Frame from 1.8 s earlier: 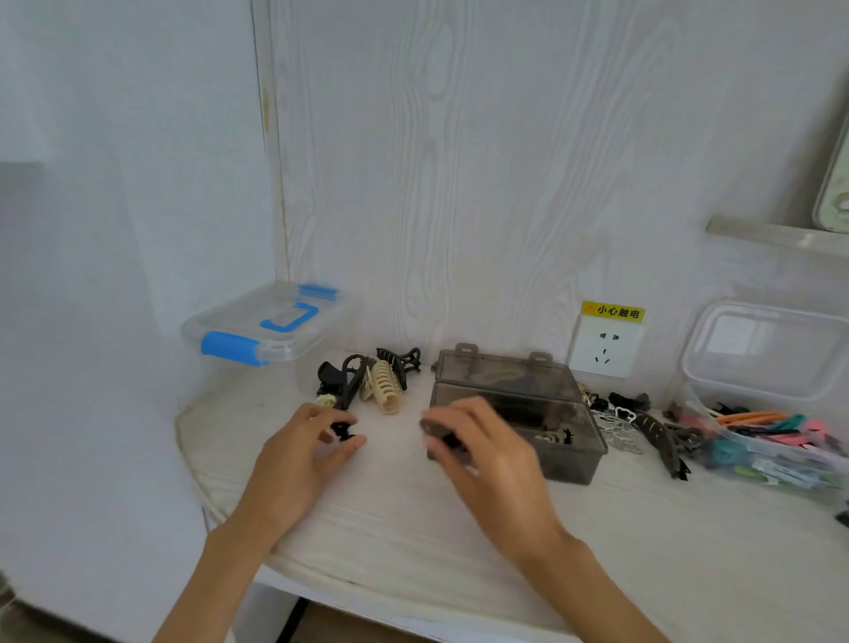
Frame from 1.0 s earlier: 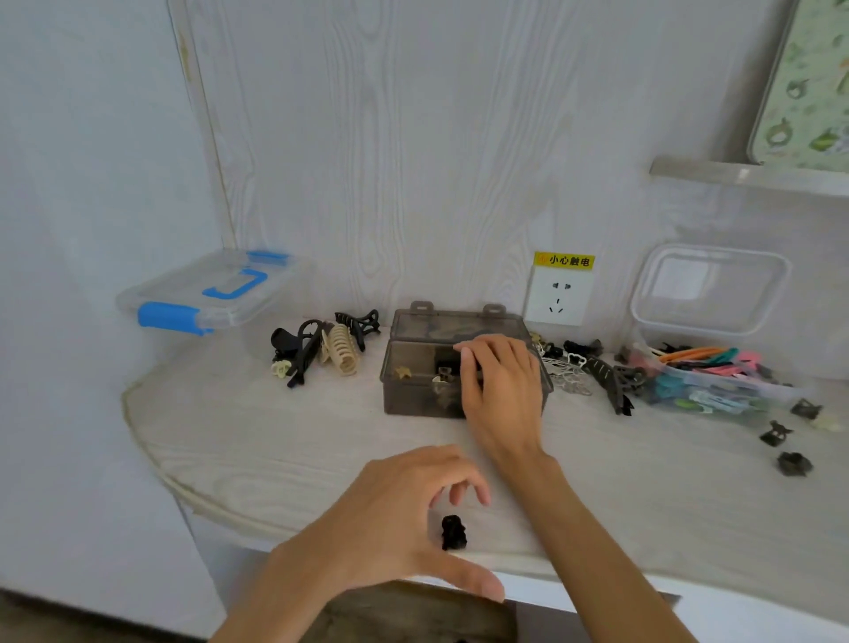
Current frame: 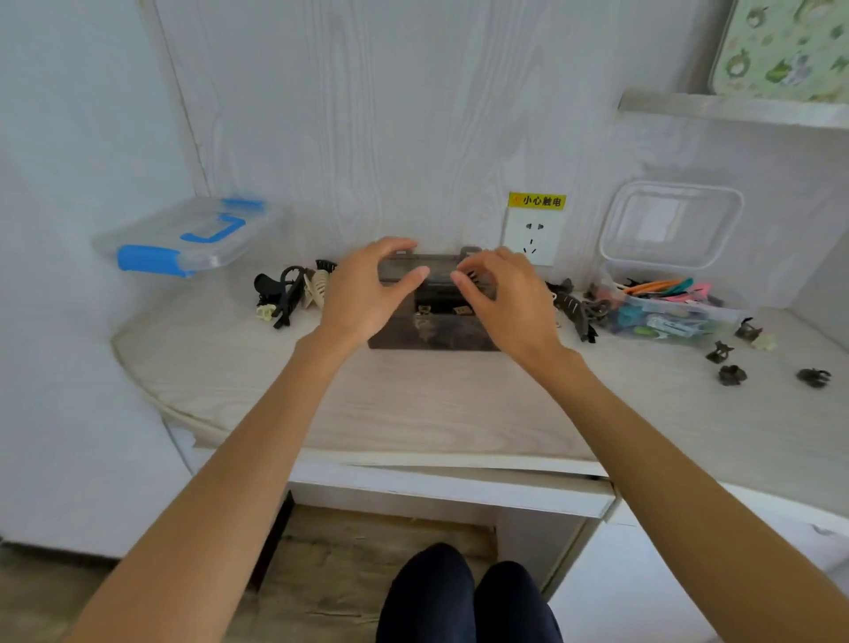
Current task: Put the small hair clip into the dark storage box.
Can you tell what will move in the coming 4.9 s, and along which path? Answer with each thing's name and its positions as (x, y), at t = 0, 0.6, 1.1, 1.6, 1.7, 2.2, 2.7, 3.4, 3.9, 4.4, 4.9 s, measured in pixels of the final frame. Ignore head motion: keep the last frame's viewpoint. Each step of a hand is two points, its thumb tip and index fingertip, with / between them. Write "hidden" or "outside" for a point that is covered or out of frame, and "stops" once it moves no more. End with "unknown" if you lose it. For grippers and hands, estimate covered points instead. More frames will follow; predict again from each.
small brown flower hair clip: (732, 375) (732, 375) (732, 375) (732, 375) (732, 375) (732, 375) (732, 375) (732, 375) (732, 375) (721, 367) (710, 360)
left hand: (427, 266)/(419, 242) (271, 327)/(263, 304) (269, 304)/(271, 298) (272, 308)/(277, 303) (274, 310)/(280, 307) (274, 308)/(282, 304) (273, 308)/(280, 304) (302, 274)/(300, 266) (454, 280)/(461, 266) (704, 382)/(711, 351) (732, 364)/(736, 351)
right hand: (456, 271)/(462, 270) (323, 326)/(303, 308) (320, 296)/(293, 290) (376, 276)/(376, 261) (372, 274)/(372, 254) (302, 269)/(299, 268) (298, 277)/(295, 272) (450, 263)/(450, 249) (580, 328)/(564, 317) (810, 379)/(832, 350) outside

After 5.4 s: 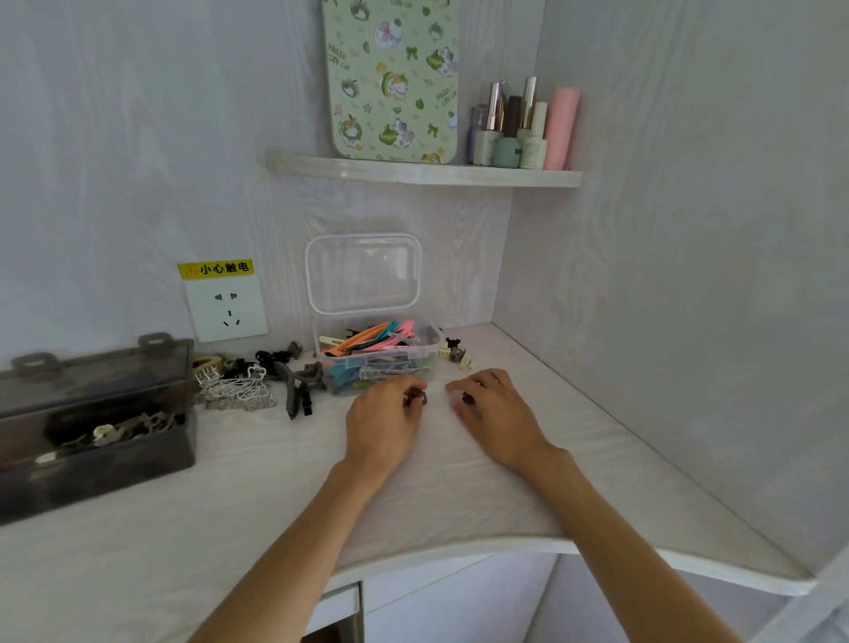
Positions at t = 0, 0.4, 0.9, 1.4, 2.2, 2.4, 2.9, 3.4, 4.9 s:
small brown flower hair clip: (414, 396) (335, 421) (58, 400) hidden hidden hidden hidden hidden hidden
small brown hair clip: (468, 398) (458, 393) (197, 375) hidden hidden hidden hidden hidden hidden
bunch of small cream and brown clips: (456, 353) (456, 353) (456, 353) (448, 349) (437, 344) (459, 362) (480, 406) (467, 404) hidden
left hand: (421, 393)/(427, 379) (341, 423)/(354, 404) (74, 396)/(49, 354) (298, 378)/(326, 361) (440, 379)/(437, 350) (438, 381)/(438, 349) (471, 447)/(438, 366) (482, 439)/(455, 410) (253, 359)/(276, 343)
right hand: (454, 395)/(449, 379) (441, 396)/(442, 385) (124, 380)/(129, 356) (415, 350)/(391, 337) (428, 346)/(425, 326) (442, 367)/(438, 351) (524, 438)/(499, 375) (479, 431)/(457, 387) (318, 362)/(294, 344)

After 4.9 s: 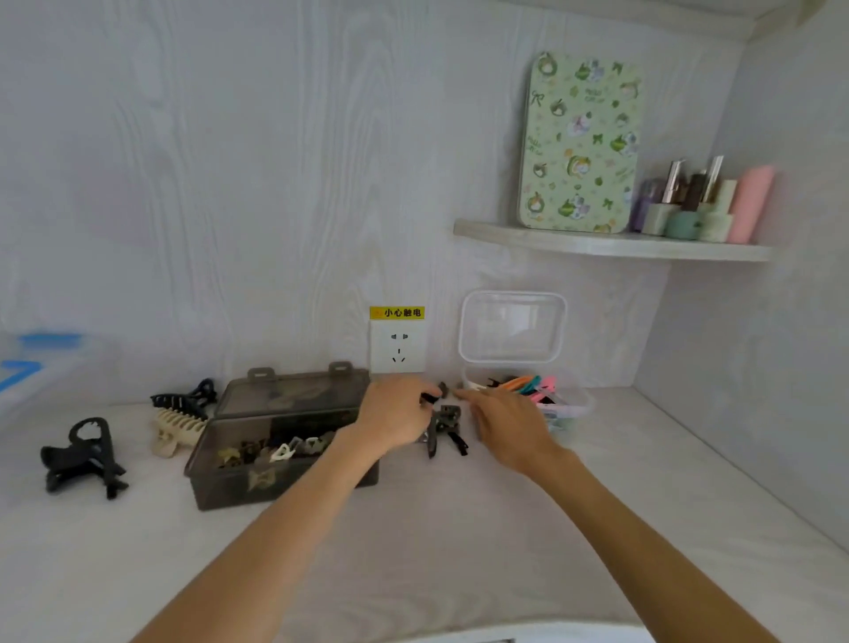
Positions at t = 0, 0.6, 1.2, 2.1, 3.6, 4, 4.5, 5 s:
clear box of colorful clips: (531, 394) (637, 398) (628, 401) stops
dark olive claw clip: (438, 426) (438, 426) (438, 426) (474, 446) hidden (559, 420) stops
silver wire claw clip: (412, 419) (412, 419) (412, 419) (412, 419) (412, 419) (412, 419) (435, 421) (468, 390)
small black hair clip: hidden (516, 385) (497, 395) hidden hidden hidden hidden hidden
bunch of small black clips: hidden hidden hidden hidden hidden (422, 400) (468, 411) (513, 385)
left hand: (428, 397)/(443, 385) (467, 403)/(458, 412) (461, 404)/(473, 391) (463, 462)/(463, 433) (436, 423)/(452, 402) (406, 423)/(394, 407) (423, 435)/(432, 406) (474, 372)/(457, 376)
right hand: (477, 407)/(454, 386) (592, 412)/(578, 399) (487, 409)/(483, 383) (466, 450)/(458, 435) (531, 432)/(527, 393) (429, 418)/(432, 381) (454, 409)/(455, 404) (500, 376)/(496, 382)

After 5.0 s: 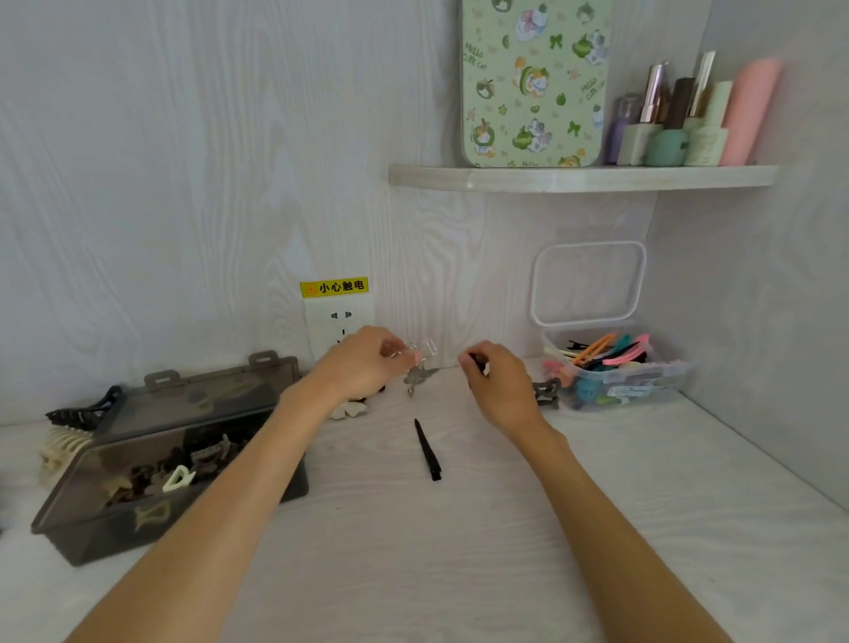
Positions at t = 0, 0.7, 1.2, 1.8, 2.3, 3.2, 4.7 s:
dark storage box: (170, 464) (170, 464) (170, 464) (170, 464) (170, 464) (72, 493) (25, 508)
silver wire claw clip: (424, 371) (489, 391) stops
bunch of small black clips: (478, 361) (412, 372) (396, 398) (421, 379) (231, 417) hidden hidden
small black hair clip: (366, 385) (366, 385) (352, 394) (366, 399) (127, 424) hidden hidden
round black hair clip: hidden hidden hidden hidden (346, 413) (360, 382) (62, 351)
left hand: (427, 351)/(411, 355) (314, 386)/(332, 381) (358, 397)/(348, 375) (376, 397)/(380, 384) (159, 425)/(177, 400) (259, 430)/(270, 397) (38, 346)/(62, 313)
right hand: (461, 352)/(460, 358) (395, 367)/(393, 360) (376, 401)/(392, 390) (396, 382)/(417, 371) (200, 436)/(219, 405) (360, 385)/(347, 363) (288, 375)/(287, 353)

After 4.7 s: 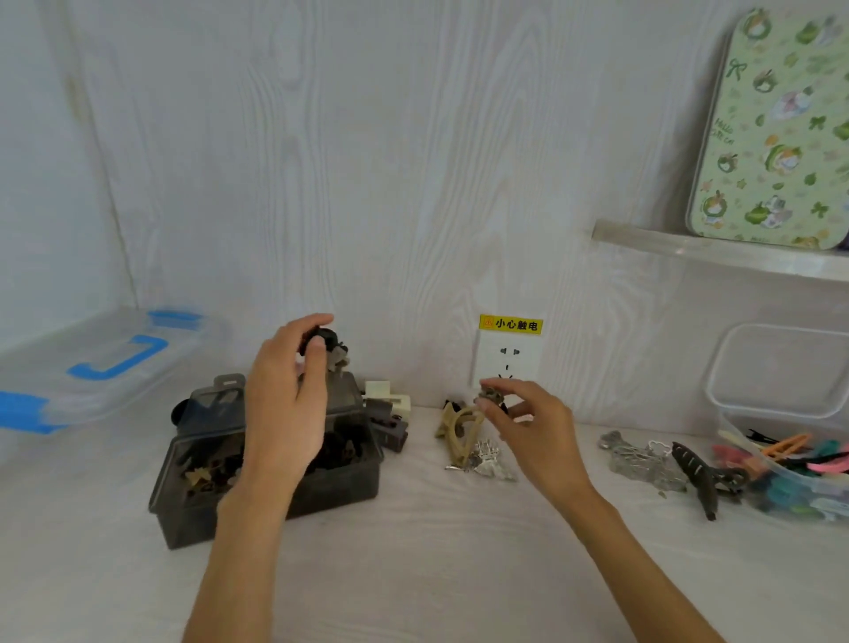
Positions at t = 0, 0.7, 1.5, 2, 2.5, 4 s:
dark storage box: (272, 464) (272, 464) (272, 464) (272, 464) (272, 464) (425, 491)
tan claw clip: (458, 431) (449, 422) (543, 427) (600, 430) stops
round black hair clip: (321, 342) (290, 383) (259, 424) (259, 424) hidden hidden
left hand: (319, 337)/(333, 313) (300, 336)/(307, 353) (458, 425)/(465, 393) (464, 434)/(465, 427) (356, 408)/(360, 380) (335, 479)/(359, 460)
right hand: (477, 401)/(478, 380) (428, 430)/(429, 381) (573, 412)/(555, 424) (503, 436)/(480, 422) (474, 431)/(450, 423) (520, 480)/(506, 465)

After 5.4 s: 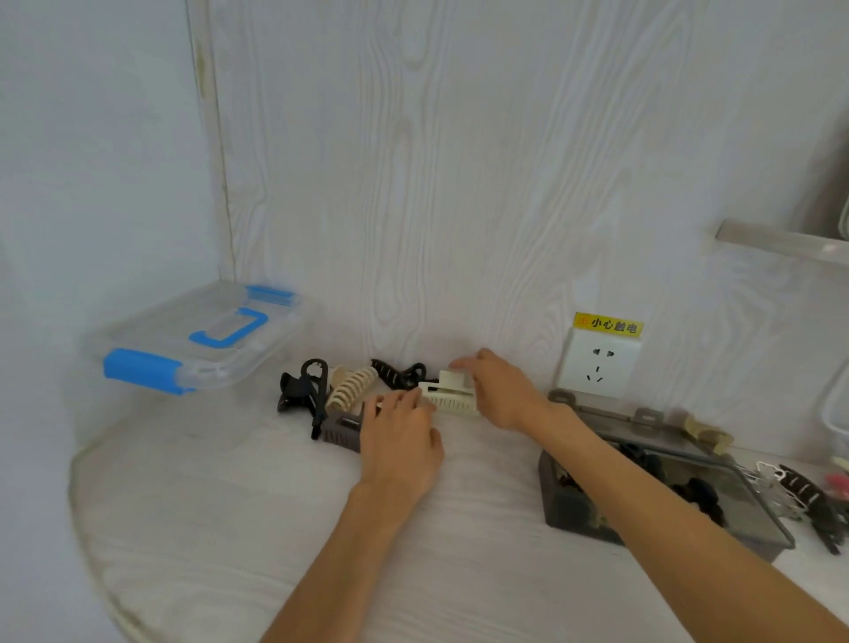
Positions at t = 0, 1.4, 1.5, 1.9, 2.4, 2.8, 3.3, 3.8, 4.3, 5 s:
dark storage box: (657, 488) (657, 488) (657, 488) (684, 500) (586, 473) (571, 468) (558, 444) stops
long thin black hair clip: (692, 527) (692, 527) (692, 527) (692, 527) (692, 527) (700, 509) (712, 529) outside hidden hidden
cream rectangular claw clip: (448, 394) (427, 442) stops
gray rectangular claw clip: (345, 431) (324, 442) stops
left hand: (432, 413)/(437, 387) (412, 408)/(434, 392) (435, 411)/(453, 396) (707, 532)/(671, 435) (617, 500)/(566, 413) (579, 494)/(514, 435) (697, 439)/(717, 426) (705, 473)/(764, 466) (742, 447)/(772, 453) (269, 312)/(289, 306)
right hand: (477, 386)/(453, 361) (519, 389)/(506, 387) (596, 419)/(580, 414) (767, 491)/(722, 427) (794, 502)/(761, 488) (736, 537)/(731, 515) (751, 540)/(757, 542) outside outside (424, 349)/(399, 359)

